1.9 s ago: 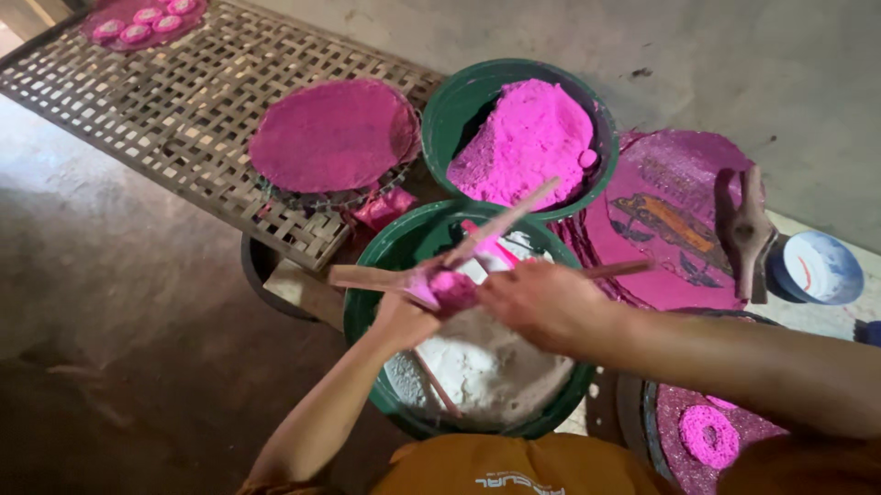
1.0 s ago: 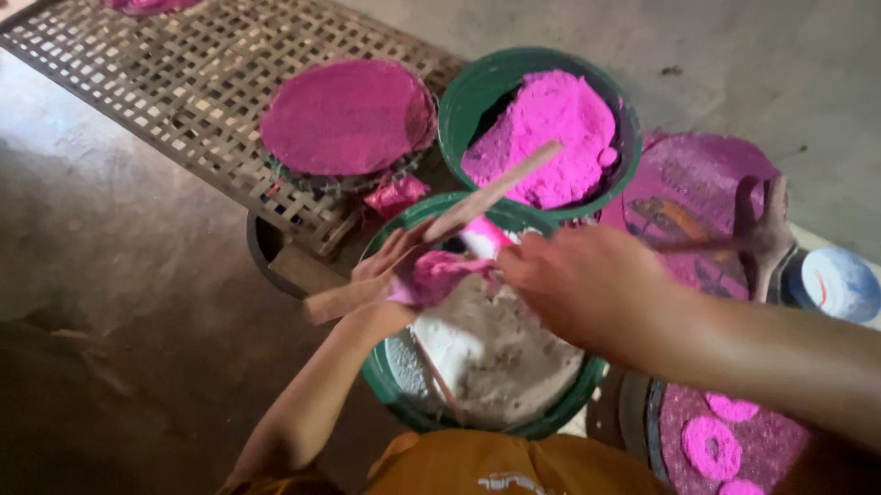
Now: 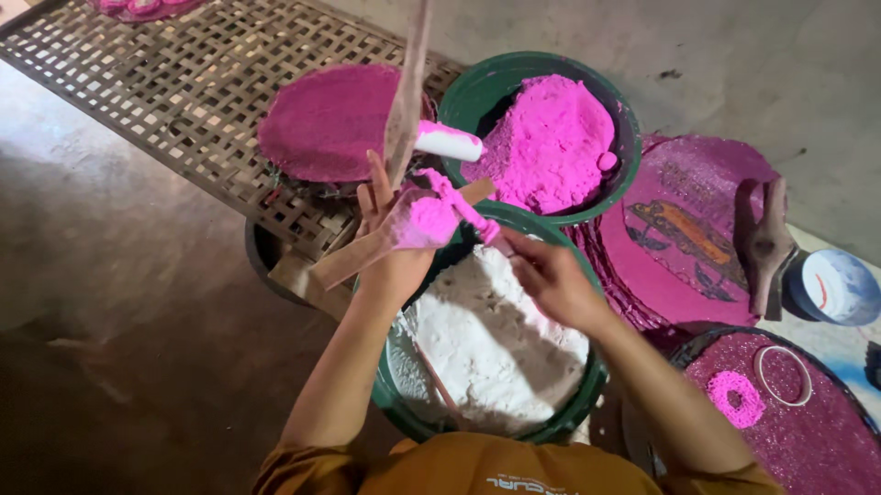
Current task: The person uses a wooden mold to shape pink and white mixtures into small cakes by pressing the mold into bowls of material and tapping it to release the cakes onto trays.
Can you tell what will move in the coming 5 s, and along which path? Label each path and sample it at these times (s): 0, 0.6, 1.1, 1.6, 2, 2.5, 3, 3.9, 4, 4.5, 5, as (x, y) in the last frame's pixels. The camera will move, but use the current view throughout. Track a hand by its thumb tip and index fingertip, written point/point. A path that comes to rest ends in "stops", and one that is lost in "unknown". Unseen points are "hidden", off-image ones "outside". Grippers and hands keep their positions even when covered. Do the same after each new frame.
wooden mold base with brass tube: (417, 224) (391, 236) (492, 341) (691, 420) outside outside outside (864, 453) (846, 442) (799, 415) (807, 399)
wooden mold plunger with white peg: (406, 133) (431, 157) (638, 384) outside outside outside outside outside outside (832, 399) (835, 386)
wooden spatula with pink-coated tip: (498, 239) (552, 137) (542, 131) stops
white plastic ring: (783, 375) (783, 375) (783, 375) (783, 375) (783, 375) (783, 375) (773, 421) (806, 427) stops
round tray of pink ring cakes: (771, 426) (771, 426) (771, 426) (771, 426) outside (792, 448) (820, 435) stops
left hand: (429, 232)/(418, 187) (416, 257)/(422, 244) (514, 383)/(534, 378) (687, 463)/(713, 454) (813, 376)/(831, 349) (660, 367)/(653, 353) (727, 488)/(751, 436) (782, 346)/(812, 317) (765, 345)/(785, 310) (701, 308)/(724, 298) (706, 292)/(733, 290)
right hand: (511, 265)/(499, 230) (551, 153)/(570, 92) (630, 398)/(661, 315) outside/(852, 458) outside outside outside outside outside outside/(843, 464) outside/(852, 441)

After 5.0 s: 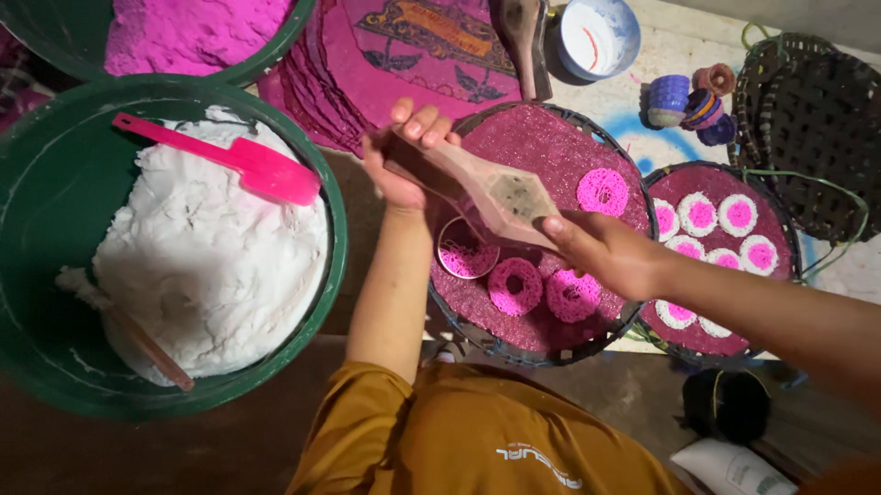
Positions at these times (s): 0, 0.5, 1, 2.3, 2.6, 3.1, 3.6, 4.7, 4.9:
wooden mold base with brass tube: (489, 220) (513, 238) (652, 208) (583, 230) (581, 234) (570, 224) (634, 207) (649, 207) (563, 225)
wooden mold plunger with white peg: (509, 197) (536, 215) (722, 222) (608, 213) (608, 219) (583, 208) (664, 203) (687, 216) (601, 206)
white plastic ring: (468, 247) (468, 247) (486, 247) (552, 240) (552, 240) (552, 240) (552, 240) (533, 206) (531, 207)
left hand: (370, 139)/(397, 126) (404, 162)/(425, 151) (481, 279)/(481, 196) (476, 114)/(507, 135) (494, 133)/(512, 148) (481, 114)/(495, 134) (554, 140)/(577, 143) (557, 194)/(532, 123) (468, 85)/(538, 87)
right hand: (549, 222)/(550, 237) (578, 231)/(585, 280) (773, 266)/(657, 259) (638, 232)/(625, 264) (640, 236)/(626, 256) (610, 233)/(607, 253) (700, 234)/(673, 242) (707, 258)/(648, 280) (636, 223)/(617, 269)

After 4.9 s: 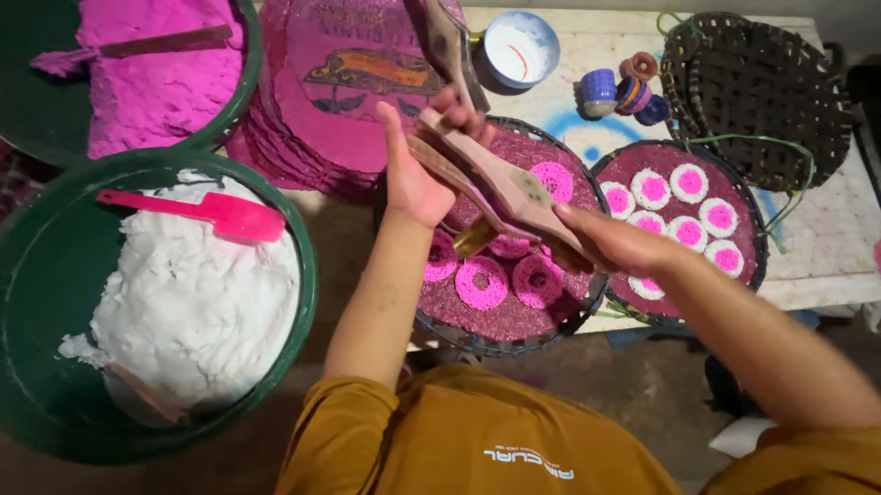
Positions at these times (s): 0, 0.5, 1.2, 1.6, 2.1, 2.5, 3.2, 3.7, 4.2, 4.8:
wooden mold base with brass tube: (498, 220) (459, 198) (465, 191) (520, 176) (624, 216) (664, 234) (544, 427) (256, 438) (8, 337) outside
wooden mold plunger with white peg: (527, 197) (466, 180) (470, 175) (536, 162) (649, 216) (691, 239) (624, 457) (443, 453) outside outside
wooden spatula with pink-coated tip: (140, 47) (140, 47) (140, 47) (140, 47) (140, 47) (140, 47) (140, 47) (140, 47) (140, 47) (120, 61)
white plastic ring: (466, 210) (460, 213) (460, 213) (460, 213) (465, 217) (490, 162) (490, 174) stops
left hand: (379, 114)/(442, 103) (337, 139)/(373, 154) (345, 127)/(379, 146) (418, 129)/(441, 133) (467, 245)/(451, 172) (492, 191)/(480, 116) (599, 477)/(599, 431) (292, 469)/(313, 415) (64, 343)/(73, 320) outside
right hand: (566, 205)/(563, 251) (498, 182)/(524, 218) (503, 181)/(517, 209) (576, 172)/(578, 204) (668, 258)/(617, 271) (700, 283)/(648, 286) (670, 454)/(655, 375) (474, 466)/(478, 413) (11, 139)/outside (92, 65)/(68, 59)

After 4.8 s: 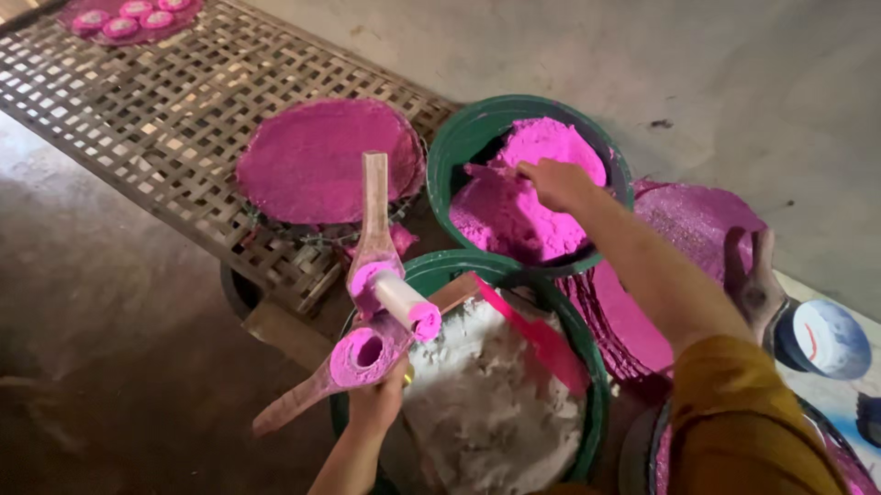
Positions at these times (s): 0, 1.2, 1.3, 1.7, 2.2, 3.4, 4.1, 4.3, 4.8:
wooden mold base with brass tube: (369, 355) (464, 286) (479, 320) (471, 317) (489, 346) (442, 251) (430, 259) (417, 263) (411, 264)
wooden mold plunger with white peg: (377, 272) (543, 279) (574, 323) (561, 321) (590, 355) (513, 228) (549, 274) stops
wooden spatula with pink-coated tip: (523, 175) (598, 280) (606, 302) (639, 350) (623, 355) (527, 316) (580, 280) (586, 282) (543, 266)
left hand: (402, 351)/(390, 331) (485, 298)/(481, 266) (498, 313)/(499, 272) (480, 332)/(474, 309) (507, 347)/(502, 313) (471, 255)/(467, 207) (445, 290)/(450, 276) (436, 292)/(442, 280) (418, 282)/(438, 266)
right hand: (540, 184)/(523, 171) (639, 311)/(606, 294) (641, 322)/(610, 300) (626, 392)/(594, 361) (579, 426)/(548, 368) (557, 361)/(543, 315) (612, 306)/(594, 275) (617, 314)/(595, 284) (566, 301)/(554, 266)

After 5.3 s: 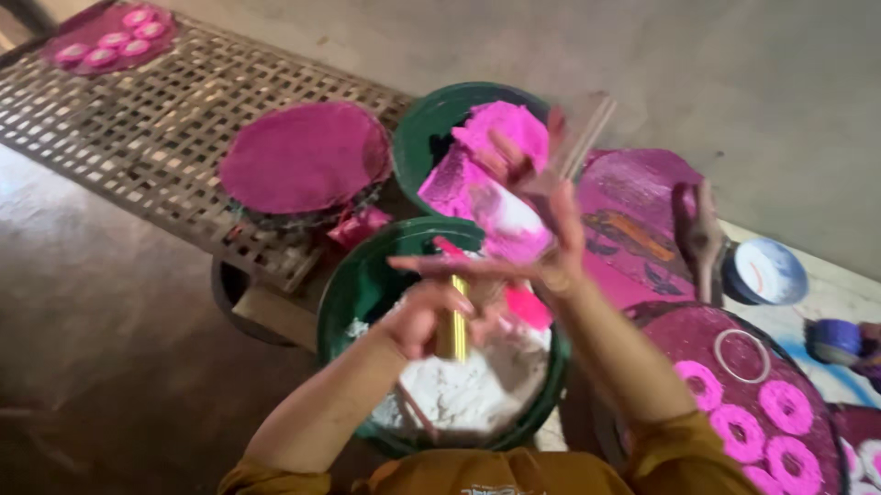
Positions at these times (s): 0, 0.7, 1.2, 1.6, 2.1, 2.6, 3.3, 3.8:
wooden mold base with brass tube: (461, 275) outside outside outside outside outside outside (798, 473)
wooden mold plunger with white peg: (537, 206) outside outside outside outside outside outside (868, 477)
wooden spatula with pink-coated tip: (509, 216) (540, 188) stops
white plastic ring: (742, 355) (742, 355) (742, 355) (742, 355) (742, 355) (742, 355) (703, 407) (762, 409)
round tray of pink ring cakes: (730, 406) (730, 406) (725, 431) (686, 421) (745, 438) (719, 425) (747, 416) (747, 416)
left hand: (462, 306)/(507, 289) outside (775, 384)/(786, 356) (603, 355)/(607, 334) (675, 457)/(632, 360) (626, 419)/(617, 396) (696, 445)/(683, 367) (735, 334)/(812, 331)
right hand: (569, 194)/(564, 134) outside outside outside outside outside outside outside

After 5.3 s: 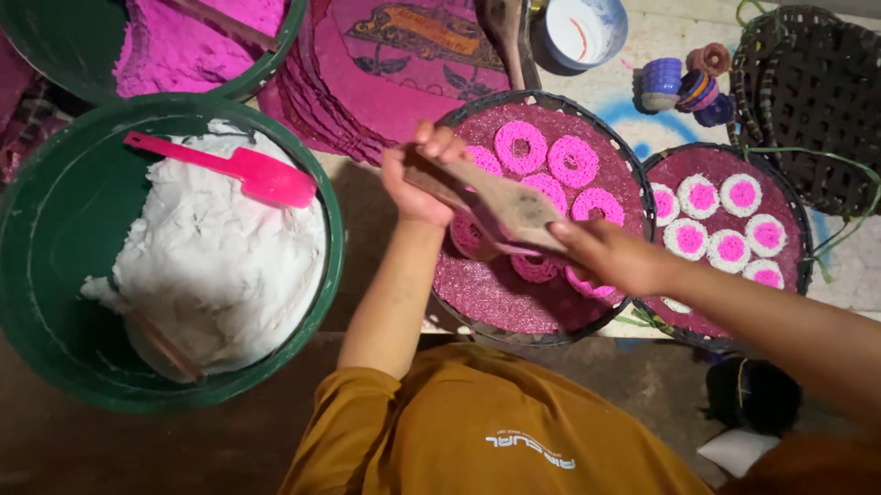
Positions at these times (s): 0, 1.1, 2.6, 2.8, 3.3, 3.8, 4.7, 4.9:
wooden mold base with brass tube: (502, 231) (682, 226) (514, 298) (509, 308) (539, 280) (611, 273) (745, 306) (741, 300)
wooden mold plunger with white peg: (527, 213) (743, 235) (530, 284) (523, 294) (562, 266) (656, 280) (779, 326) (771, 322)
white plastic ring: (475, 237) (503, 311) (505, 324) (505, 324) (505, 324) (516, 311) (519, 319) (522, 318)
left hand: (400, 142)/(418, 139) (508, 341)/(473, 276) (378, 219)/(417, 240) (367, 233)/(406, 255) (418, 211)/(463, 218) (528, 321)/(507, 277) (503, 315)/(496, 284) (525, 335)/(488, 272)
right hand: (563, 225)/(574, 262) (771, 282)/(674, 266) (560, 299)/(563, 293) (553, 310)/(544, 300) (593, 286)/(598, 286) (698, 331)/(640, 302) (784, 373)/(713, 361) (780, 366)/(711, 359)

